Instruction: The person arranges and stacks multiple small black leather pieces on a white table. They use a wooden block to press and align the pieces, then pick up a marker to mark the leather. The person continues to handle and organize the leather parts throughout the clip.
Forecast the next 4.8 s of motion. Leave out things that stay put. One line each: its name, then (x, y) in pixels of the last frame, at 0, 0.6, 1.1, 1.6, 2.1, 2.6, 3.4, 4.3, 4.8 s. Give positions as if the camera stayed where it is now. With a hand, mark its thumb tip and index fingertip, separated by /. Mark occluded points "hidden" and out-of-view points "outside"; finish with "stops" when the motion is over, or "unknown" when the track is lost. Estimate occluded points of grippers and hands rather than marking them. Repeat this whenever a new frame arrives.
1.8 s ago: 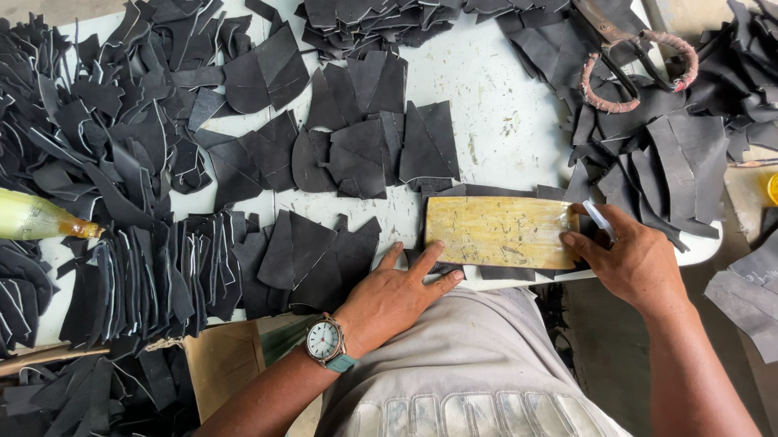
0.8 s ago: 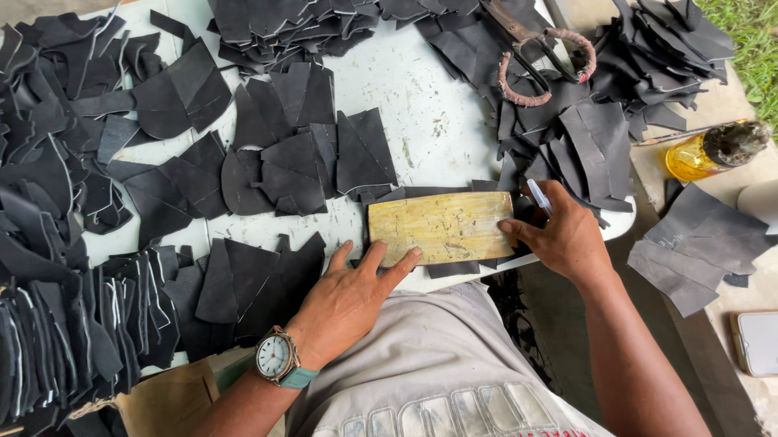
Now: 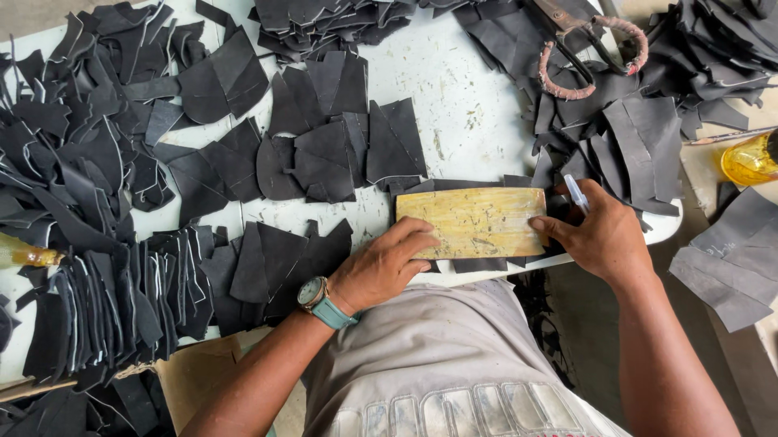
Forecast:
white marker pen: (576, 194) (579, 197) (540, 207) (554, 206) (561, 208) (565, 206) (555, 208) stops
left hand: (429, 269)/(436, 245) (423, 261)/(434, 242) (449, 267)/(454, 246) (416, 263)/(424, 255) (423, 263)/(422, 220) (422, 265)/(413, 230) (420, 263)/(413, 225) (419, 252)/(390, 202) (423, 221)/(426, 207)
right hand: (532, 224)/(565, 199) (533, 221)/(563, 195) (546, 223)/(547, 188) (537, 217)/(550, 187) (524, 253)/(549, 186) (525, 257)/(547, 187) (526, 252)/(539, 180) (530, 253)/(545, 186) (530, 250)/(546, 183)

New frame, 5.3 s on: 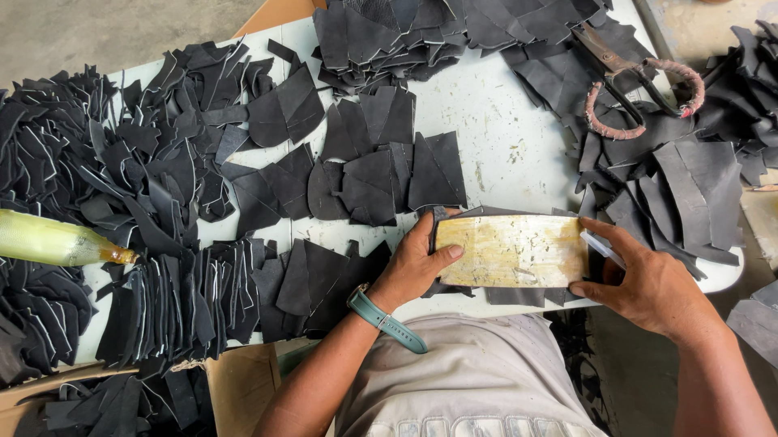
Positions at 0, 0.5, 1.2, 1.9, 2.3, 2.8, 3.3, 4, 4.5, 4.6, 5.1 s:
white marker pen: (602, 249) (597, 245) (599, 244) (531, 188) (425, 204) (424, 218) (428, 200) (416, 208) (469, 127) (468, 137) (480, 97)
long black leather piece: (503, 212) (506, 214) (523, 287) stops
squarish black leather piece: (436, 171) (436, 171) (436, 171) (436, 171) (436, 171) (436, 171) (436, 171) (436, 171) (436, 171) (430, 161) (436, 154)
left hand: (462, 248)/(461, 216) (461, 247)/(445, 203) (466, 277)/(472, 275) (499, 277)/(510, 248) (516, 278)/(524, 253) (514, 280)/(519, 265) (510, 272)/(516, 256) (518, 271)/(522, 259) (505, 275)/(509, 243) stops
right hand: (568, 290)/(591, 223) (568, 289)/(585, 222) (567, 289)/(584, 218) (483, 195)/(477, 202) (415, 242)/(421, 232) (416, 249)/(428, 242) (421, 223)/(426, 215) (415, 231)/(424, 225) (439, 162)/(442, 162) (445, 160)/(449, 160) (472, 126)/(463, 120)

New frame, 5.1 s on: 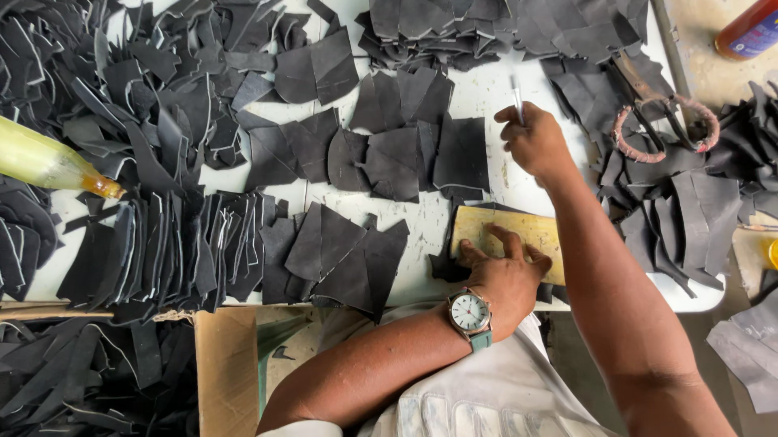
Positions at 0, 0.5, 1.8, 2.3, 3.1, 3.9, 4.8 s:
yellow rectangular template block: (525, 245) (527, 248) (529, 252) (530, 253) (532, 251) (531, 253) (542, 253)
white marker pen: (518, 103) (492, 71) (463, 194) (463, 189) (485, 168) (532, 190) (491, 165)
right hand: (505, 130)/(495, 123) (474, 123)/(493, 93) (454, 221)/(456, 207) (456, 210)/(460, 201) (468, 197)/(472, 186) (524, 210)/(531, 205) (478, 201)/(487, 192)

